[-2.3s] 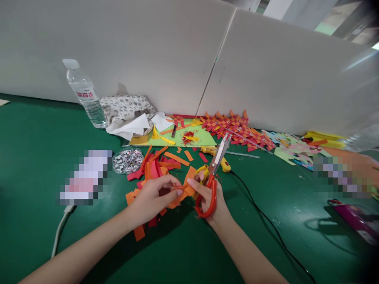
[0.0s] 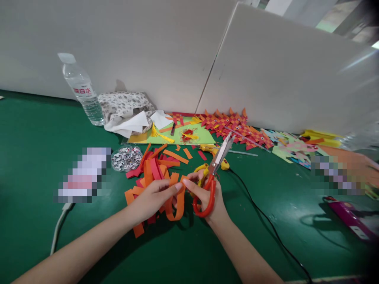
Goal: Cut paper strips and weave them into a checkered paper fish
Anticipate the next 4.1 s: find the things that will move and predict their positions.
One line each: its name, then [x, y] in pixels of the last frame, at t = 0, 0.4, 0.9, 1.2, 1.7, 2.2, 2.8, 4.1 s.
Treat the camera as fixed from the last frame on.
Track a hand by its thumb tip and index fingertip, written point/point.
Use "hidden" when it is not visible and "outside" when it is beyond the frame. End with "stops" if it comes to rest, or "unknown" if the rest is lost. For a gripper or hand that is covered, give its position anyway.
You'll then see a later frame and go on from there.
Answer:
red and yellow scissors: [212, 170] [206, 172] [205, 175] [210, 172] [210, 171] [211, 171] [211, 171] [234, 167]
orange paper strip: [179, 201] [176, 209] [173, 211] [175, 193] [178, 191] [178, 193] [178, 192] [189, 177]
left hand: [184, 185]/[176, 201] [189, 198]/[189, 211] [189, 197]/[189, 207] [184, 190]/[180, 195] [185, 192]/[184, 193] [186, 193]/[184, 194] [185, 191]/[184, 193] [182, 184]/[173, 188]
right hand: [186, 181]/[200, 180] [180, 186]/[196, 183] [179, 189]/[195, 186] [184, 183]/[199, 180] [184, 184]/[199, 180] [185, 182]/[199, 180] [185, 183]/[200, 180] [208, 166]/[220, 170]

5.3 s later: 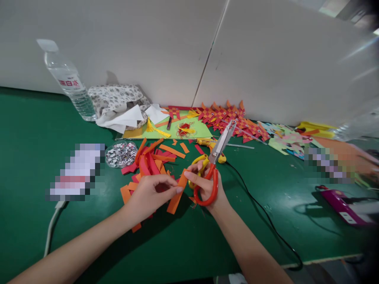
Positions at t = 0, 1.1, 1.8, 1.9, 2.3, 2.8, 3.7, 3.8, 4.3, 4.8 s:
red and yellow scissors: [212, 160] [209, 162] [218, 159] [217, 160] [208, 164] [196, 172] [186, 174] [182, 176] stops
orange paper strip: [179, 191] [177, 191] [186, 181] [185, 183] [178, 191] [173, 178] [165, 166] [164, 166] [166, 170] [166, 170]
left hand: [182, 188]/[178, 193] [183, 187]/[176, 186] [185, 207]/[180, 199] [185, 201]/[181, 192] [183, 187]/[177, 186] [176, 174]/[169, 175] [162, 160]/[158, 162] stops
right hand: [187, 173]/[200, 170] [183, 177]/[197, 172] [192, 168]/[204, 166] [191, 169]/[204, 168] [183, 177]/[196, 172] [172, 190]/[188, 181] [172, 186]/[186, 179] [170, 190]/[185, 181] [168, 192]/[185, 184] [167, 189]/[189, 186]

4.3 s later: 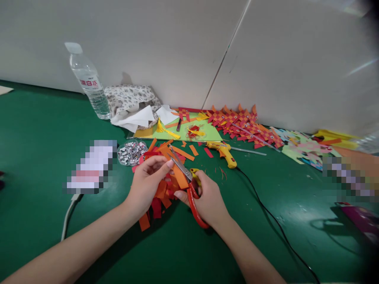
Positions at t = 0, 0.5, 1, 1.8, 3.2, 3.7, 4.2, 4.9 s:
red and yellow scissors: [191, 179] [191, 179] [191, 178] [192, 178] [192, 179] [192, 179] [210, 173] [210, 174]
orange paper strip: [178, 172] [178, 172] [179, 174] [180, 175] [181, 176] [181, 175] [180, 175] [185, 174]
left hand: [174, 163]/[169, 164] [175, 161]/[171, 164] [175, 163]/[170, 164] [179, 167]/[174, 167] [183, 170]/[178, 172] [183, 171]/[177, 173] [181, 168]/[175, 170] [189, 179]/[181, 181]
right hand: [178, 194]/[195, 187] [177, 191]/[199, 190] [177, 192]/[196, 187] [178, 190]/[199, 190] [178, 191]/[198, 190] [178, 191]/[200, 192] [192, 179]/[200, 183] [183, 190]/[200, 183]

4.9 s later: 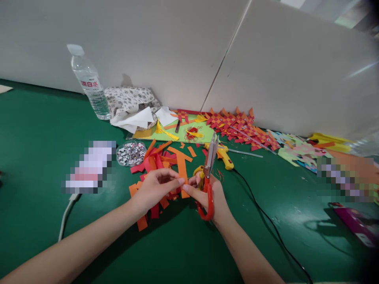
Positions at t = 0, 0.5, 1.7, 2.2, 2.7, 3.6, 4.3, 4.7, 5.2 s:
red and yellow scissors: [207, 174] [205, 175] [210, 175] [198, 176] [189, 180] [189, 179] [195, 177] [190, 179] [189, 179]
orange paper strip: [183, 174] [178, 169] [183, 165] [166, 153] [153, 148] [154, 149] [160, 150] stops
left hand: [187, 180]/[179, 181] [181, 174]/[176, 176] [186, 187]/[180, 182] [179, 168]/[170, 171] [173, 163]/[166, 166] [173, 164]/[164, 169] [176, 165]/[167, 172] [176, 169]/[169, 171] [175, 167]/[168, 169]

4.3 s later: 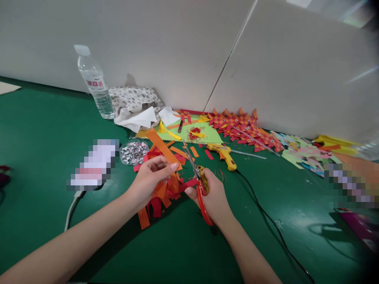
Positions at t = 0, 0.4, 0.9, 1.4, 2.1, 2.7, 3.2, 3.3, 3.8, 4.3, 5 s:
orange paper strip: [163, 149] [167, 148] [165, 148] [165, 148] [164, 148] [165, 148] [165, 150] [169, 151] [169, 150] [170, 152] [171, 155]
left hand: [179, 165]/[170, 171] [179, 168]/[172, 170] [178, 167]/[171, 168] [179, 167]/[171, 170] [178, 166]/[171, 169] [179, 167]/[171, 170] [179, 167]/[171, 170] [180, 167]/[172, 170] [181, 170]/[173, 171] stops

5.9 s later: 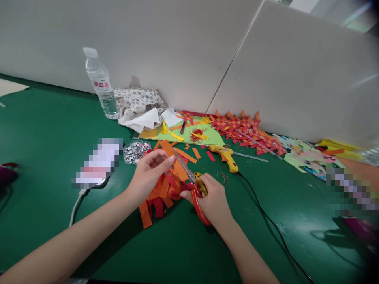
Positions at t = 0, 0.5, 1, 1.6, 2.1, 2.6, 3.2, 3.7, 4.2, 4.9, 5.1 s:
red and yellow scissors: [194, 180] [193, 182] [196, 180] [207, 175] [220, 169] [214, 169] [206, 164] [204, 167] [203, 172] stops
orange paper strip: [176, 162] [175, 163] [181, 170] [181, 170] [164, 164] hidden hidden hidden hidden hidden hidden
red paper strip: hidden hidden hidden hidden hidden [155, 150] [165, 144] [174, 137] [175, 159] [189, 185] [192, 184]
left hand: [176, 158]/[170, 162] [177, 161]/[172, 166] [181, 165]/[175, 168] [182, 165]/[175, 168] [174, 166]/[172, 149] [172, 173]/[180, 162] [155, 150]/[156, 150] [156, 142]/[154, 142] [175, 160]/[175, 162] [188, 179]/[188, 183] [191, 185]/[188, 188]
right hand: [181, 189]/[200, 192] [180, 189]/[200, 194] [184, 189]/[204, 194] [186, 187]/[199, 184] [201, 174]/[208, 176] [200, 176]/[205, 176] [205, 176]/[212, 165] [207, 173]/[209, 168] [211, 170]/[201, 165] [195, 179]/[199, 182] [199, 175]/[201, 179]

